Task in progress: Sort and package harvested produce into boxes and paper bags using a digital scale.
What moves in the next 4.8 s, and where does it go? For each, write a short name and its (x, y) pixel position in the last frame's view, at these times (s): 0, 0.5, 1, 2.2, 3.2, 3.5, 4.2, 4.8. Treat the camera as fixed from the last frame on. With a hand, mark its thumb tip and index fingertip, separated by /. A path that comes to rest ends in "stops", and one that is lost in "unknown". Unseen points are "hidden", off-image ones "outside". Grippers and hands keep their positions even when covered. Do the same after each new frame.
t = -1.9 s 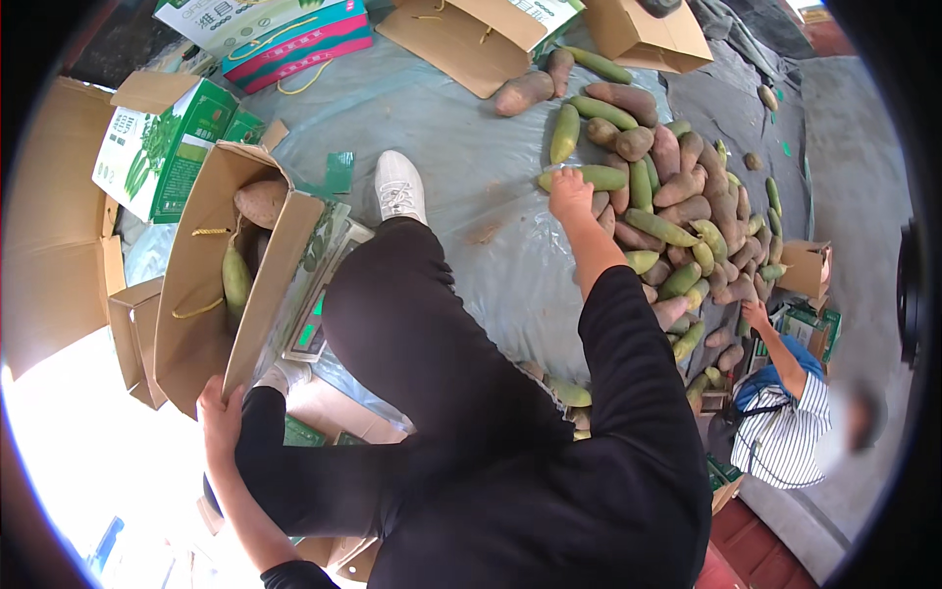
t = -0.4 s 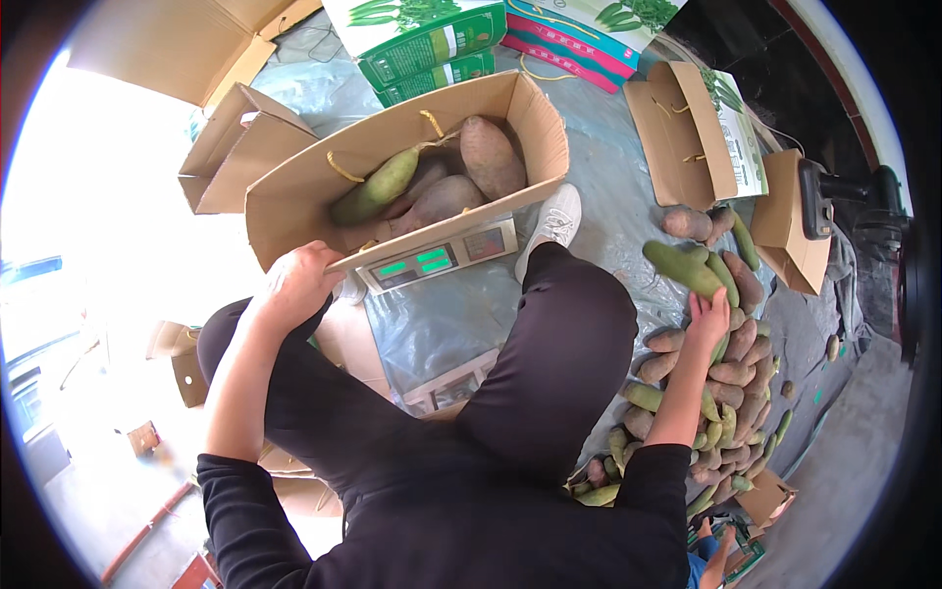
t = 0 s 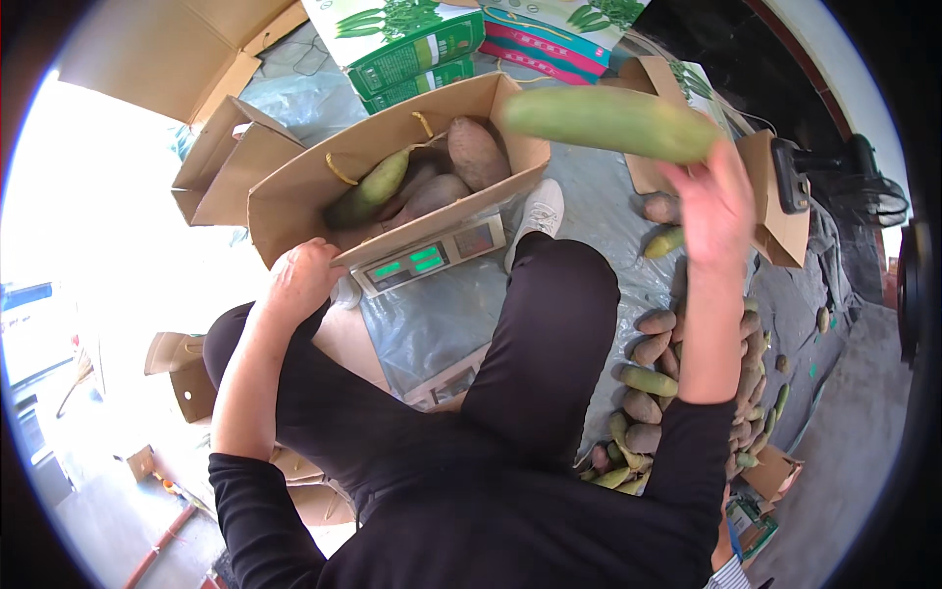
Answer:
long green radish: (611, 124) (399, 203) stops
thick green radish: (648, 381) (648, 381) (648, 381) (623, 375) (521, 112) (349, 181) (351, 209) (351, 209)
left hand: (342, 271)/(334, 263) (332, 270)/(324, 259) (315, 264)/(303, 258) (328, 264)/(319, 257) (338, 274)/(335, 253) (345, 275)/(337, 256) (348, 268)/(341, 245) (343, 261)/(335, 239)
right hand: (719, 149)/(695, 118) (532, 129)/(520, 116) (590, 327)/(589, 321) (632, 382)/(637, 367) (539, 164)/(540, 87) (377, 198)/(363, 148) (616, 232)/(619, 217) (594, 334)/(591, 328)

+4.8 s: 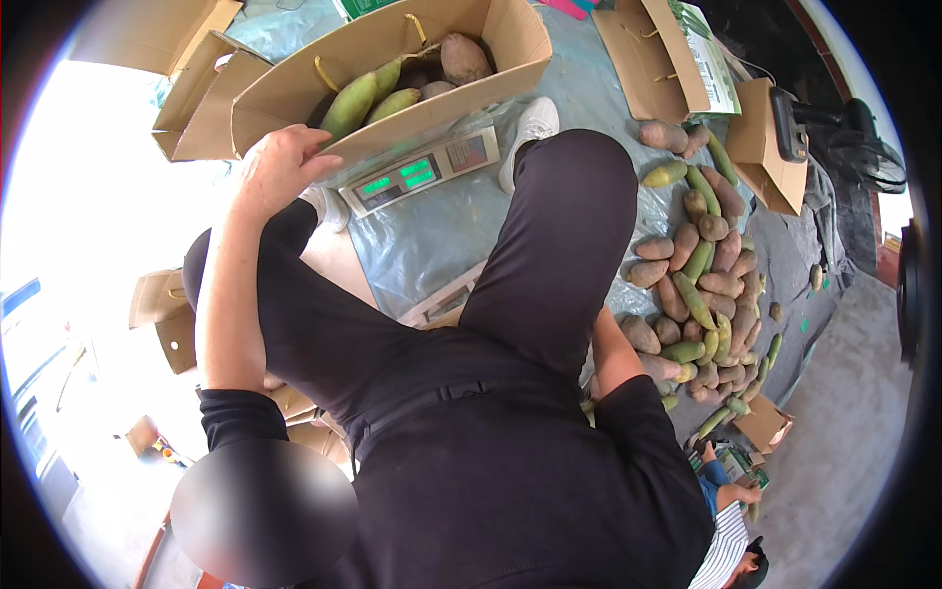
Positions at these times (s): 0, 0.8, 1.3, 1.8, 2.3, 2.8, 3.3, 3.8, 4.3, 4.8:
open cardboard gift box with yellow handles: (390, 85) (393, 87) (378, 88) (408, 79) (416, 68) (423, 64) stops
cardboard gift box of sweet potatoes: hidden hidden hidden (257, 464) (294, 452) (302, 438) (314, 448) (354, 475) (319, 505) (319, 505)
cardboard gift box of green radishes: hidden hidden hidden (272, 374) (272, 374) (272, 374) (272, 374) (272, 374) (273, 376) (294, 399)
left hand: (333, 159)/(325, 140) (267, 105)/(263, 85) (243, 115)/(224, 97) (159, 267)/(152, 257) (257, 448)/(248, 459) (326, 449)/(332, 449) (346, 472)/(349, 473) (390, 496)/(392, 496) (264, 398)/(271, 405) (297, 438)/(295, 434)
right hand: (591, 255)/(588, 250) (618, 11)/outside (521, 16)/outside (559, 20)/(558, 8) (562, 21)/(560, 6) (564, 26)/(562, 8) stops

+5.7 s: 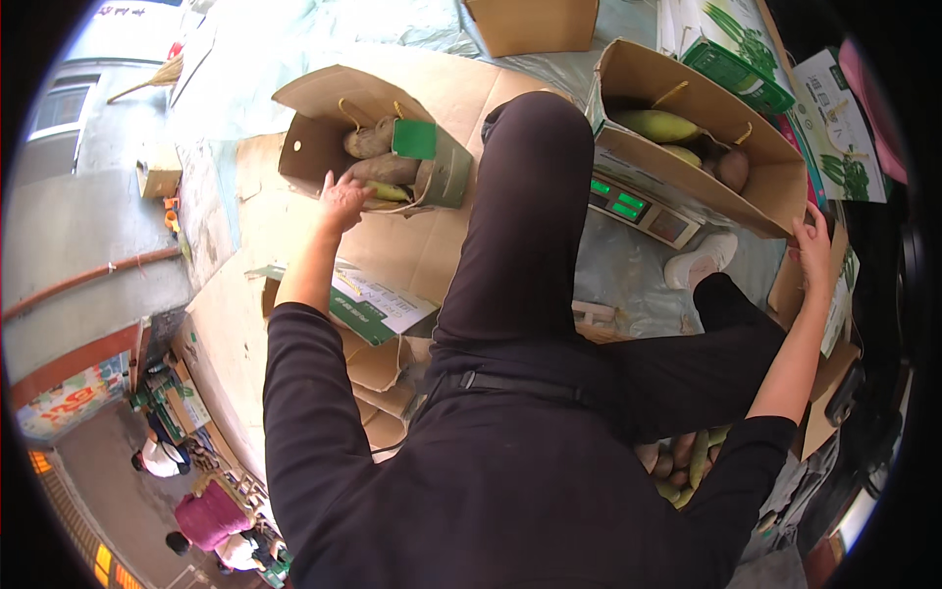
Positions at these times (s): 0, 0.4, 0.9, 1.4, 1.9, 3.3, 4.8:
open cardboard gift box with yellow handles: (695, 144) (690, 143) (689, 145) (699, 154) (751, 172) outside (532, 139)
long green radish: (680, 155) (680, 155) (680, 155) (680, 155) (680, 155) (505, 56) hidden
thick green radish: (653, 127) (653, 127) (653, 127) (653, 127) (653, 127) (461, 41) hidden
filled cardboard gift box with green tab: (375, 147) (363, 165) (342, 234) (371, 243) stops
left hand: (356, 214)/(368, 192) (354, 229)/(366, 225) (329, 294)/(337, 293) (432, 72)/(434, 50) (600, 86)/(572, 85) (362, 39)/(357, 49) (353, 44)/(355, 36)
right hand: (792, 215)/(801, 200) (791, 218)/(801, 202) (785, 212)/(795, 198) (785, 212)/(795, 197) (783, 205)/(789, 197) (665, 43)/(672, 53) (783, 228)/(779, 230)

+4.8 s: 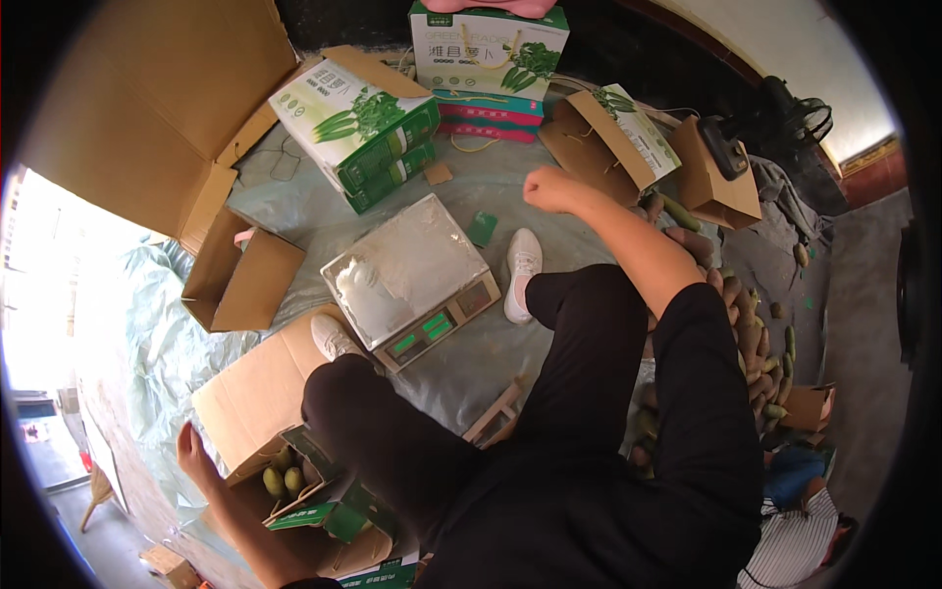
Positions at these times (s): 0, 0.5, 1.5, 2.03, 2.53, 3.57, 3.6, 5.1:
empty cardboard gift box with yellow handles: (606, 143) (606, 143) (609, 148) (626, 130) (655, 180) (415, 234) (411, 239) (409, 262)
left hand: (192, 432)/(188, 423) (354, 296)/(355, 280) (372, 301)/(373, 286) (398, 286)/(400, 268) (396, 291)/(395, 273) (371, 311)/(372, 303) (369, 312)/(368, 305) (505, 389)/(508, 378)
right hand: (527, 199)/(528, 201) (582, 224)/(581, 227) (629, 206)/(631, 195) (688, 162)/(684, 153) (738, 132)/(730, 130) (561, 144)/(550, 143) (575, 152)/(569, 155) (594, 359)/(596, 357)

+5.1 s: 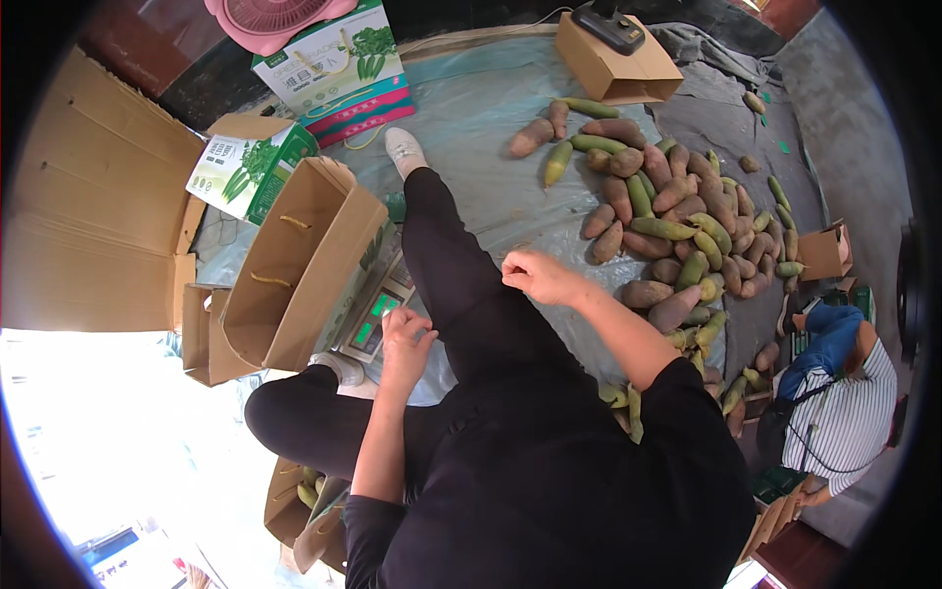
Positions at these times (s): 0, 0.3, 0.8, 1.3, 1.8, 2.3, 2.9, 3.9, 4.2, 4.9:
brown sweet potato: hidden hidden hidden hidden hidden (564, 376) hidden (294, 219) hidden hidden
left hand: (432, 337)/(427, 327) (374, 342)/(367, 325) (430, 243)/(413, 224) (461, 298)/(467, 276) (293, 330)/(271, 309) (292, 333)/(268, 316) (300, 333)/(284, 322) (304, 329)/(298, 324) (305, 329)/(299, 323) (297, 325)/(286, 321)
right hand: (505, 278)/(510, 276) (509, 271)/(512, 271) (498, 280)/(496, 278) (537, 333)/(536, 333) (642, 325)/(644, 321) (585, 382)/(578, 366) (569, 376)/(559, 365) (335, 213)/(317, 181) (346, 252)/(337, 232) (559, 310)/(555, 299)

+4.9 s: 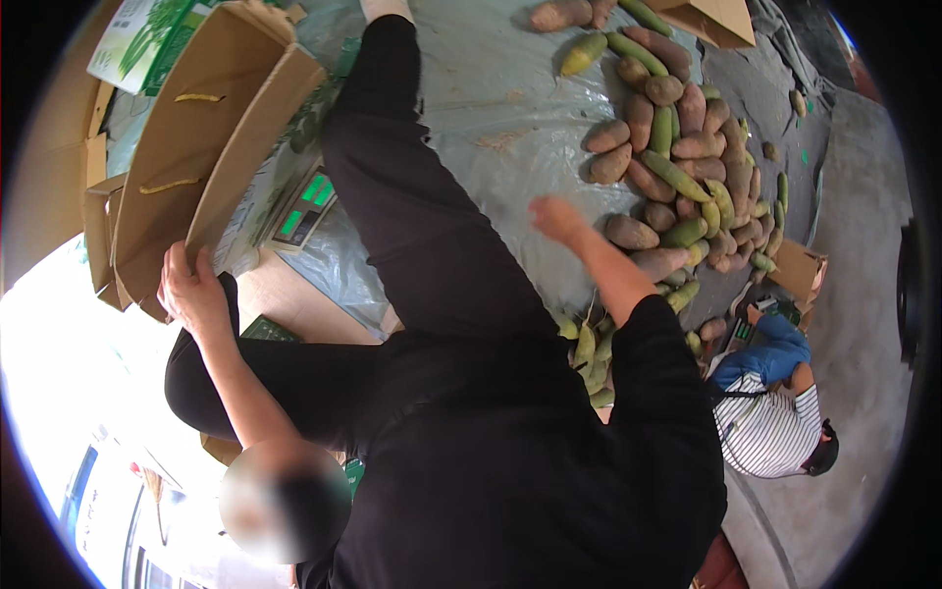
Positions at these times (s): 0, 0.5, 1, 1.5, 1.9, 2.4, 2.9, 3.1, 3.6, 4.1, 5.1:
empty cardboard gift box with yellow handles: (213, 159) (199, 179) (202, 162) (186, 177) (175, 187) (181, 180) (207, 164) (208, 168) (192, 175) (184, 184) (185, 174)
green radish with yellowish tip: hidden hidden hidden (547, 212) outside (171, 160) hidden hidden hidden hidden hidden
left hand: (193, 259)/(178, 256) (179, 269)/(165, 265) (191, 272)/(177, 267) (204, 265)/(193, 261) (207, 265)/(198, 262) (200, 261)/(190, 255) (190, 261)/(173, 258) (191, 255)/(173, 252) (179, 265)/(160, 263) (176, 274)/(165, 272) (204, 264)/(194, 260)
right hand: (521, 222)/(519, 207) (526, 324)/(511, 308) (539, 314)/(531, 299) (563, 222)/(571, 191) outside (211, 127)/(207, 81) (516, 194)/(515, 183) (537, 301)/(535, 289) (507, 323)/(512, 316) (491, 322)/(497, 315) (599, 151)/(618, 120)

